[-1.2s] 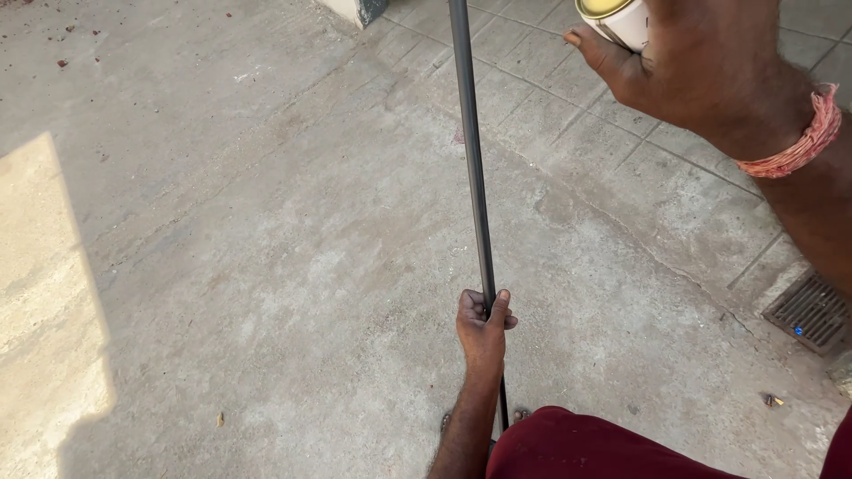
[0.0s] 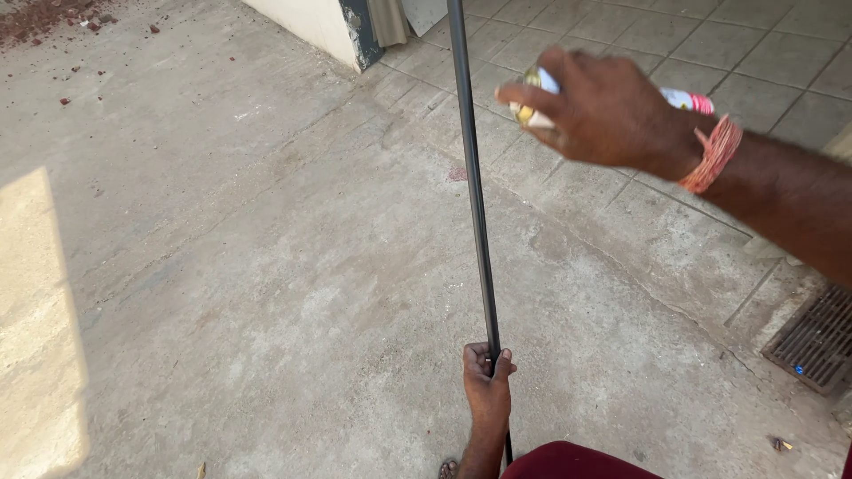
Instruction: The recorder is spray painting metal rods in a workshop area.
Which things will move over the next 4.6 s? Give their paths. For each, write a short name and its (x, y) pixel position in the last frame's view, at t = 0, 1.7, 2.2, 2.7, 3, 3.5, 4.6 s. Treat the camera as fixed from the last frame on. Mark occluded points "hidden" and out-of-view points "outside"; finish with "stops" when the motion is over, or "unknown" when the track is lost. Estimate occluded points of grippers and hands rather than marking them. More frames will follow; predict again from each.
long black metal rod: (477, 200) hidden hidden (501, 186) (480, 257) (462, 274) (476, 235)
white and pink spray paint can: (599, 101) hidden hidden outside (621, 245) (542, 252) (584, 362)

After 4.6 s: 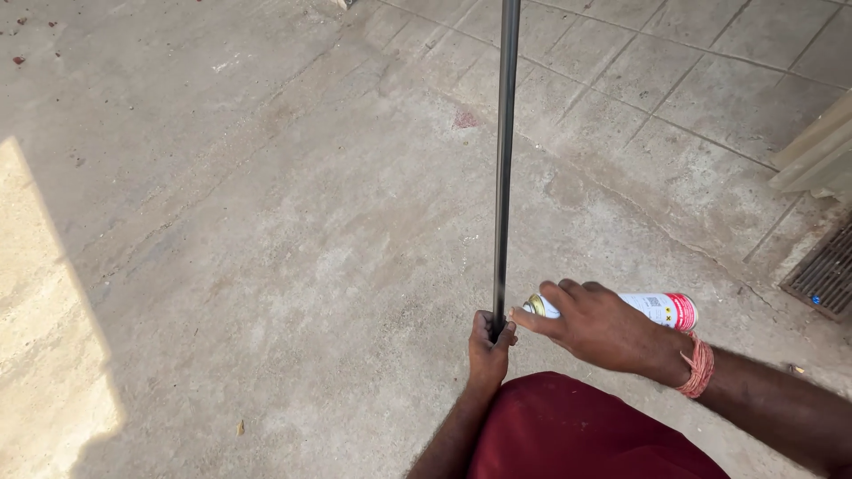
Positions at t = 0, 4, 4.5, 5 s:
long black metal rod: (503, 180) hidden hidden (160, 373)
white and pink spray paint can: (632, 307) hidden hidden outside

